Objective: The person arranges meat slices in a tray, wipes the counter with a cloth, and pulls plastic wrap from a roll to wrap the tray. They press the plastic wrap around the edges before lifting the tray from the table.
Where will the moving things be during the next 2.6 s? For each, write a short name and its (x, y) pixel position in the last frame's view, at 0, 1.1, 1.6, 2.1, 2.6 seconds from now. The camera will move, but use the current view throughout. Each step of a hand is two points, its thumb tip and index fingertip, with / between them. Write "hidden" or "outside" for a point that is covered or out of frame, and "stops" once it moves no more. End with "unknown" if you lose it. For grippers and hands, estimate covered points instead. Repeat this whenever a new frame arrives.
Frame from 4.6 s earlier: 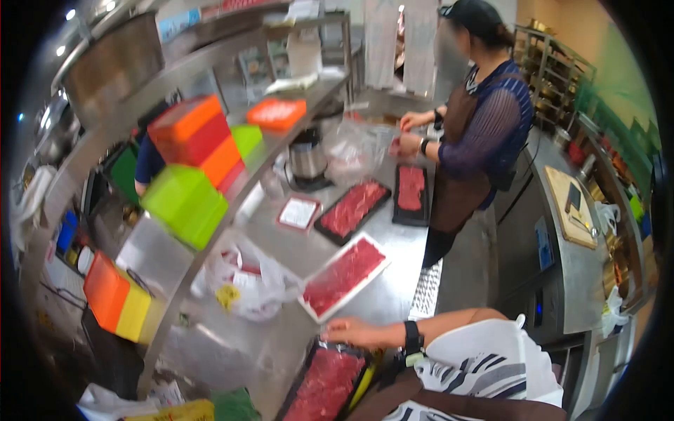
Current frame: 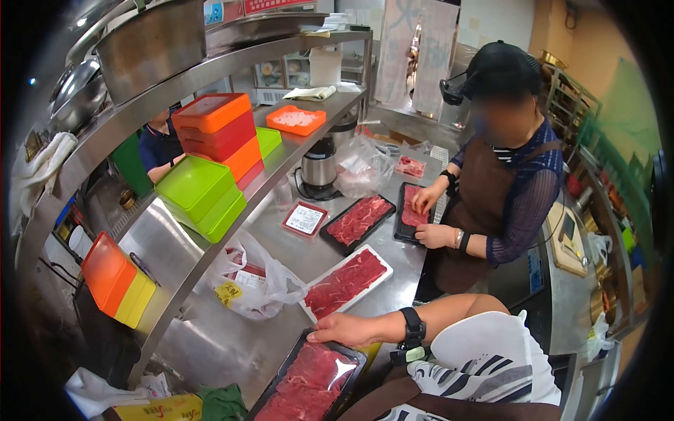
black tray of sliced meat: hidden (273, 390) (245, 395) (226, 420) outside
yellow plastic wrap roll: (369, 356) (322, 407) (294, 411) outside outside

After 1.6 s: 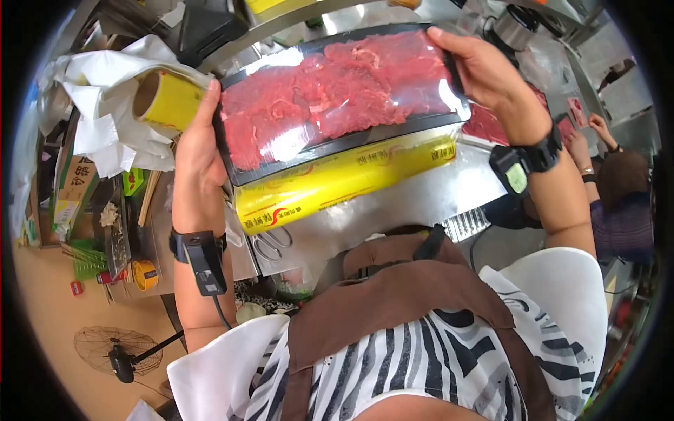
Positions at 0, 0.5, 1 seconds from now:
black tray of sliced meat: (339, 97) (303, 87) (319, 82)
yellow plastic wrap roll: (348, 177) (320, 190) (344, 205)
left hand: (226, 96)/(251, 100) (153, 66)/(189, 63) (139, 58)/(174, 50)
right hand: (439, 49)/(422, 60) (455, 4)/(427, 10) outside

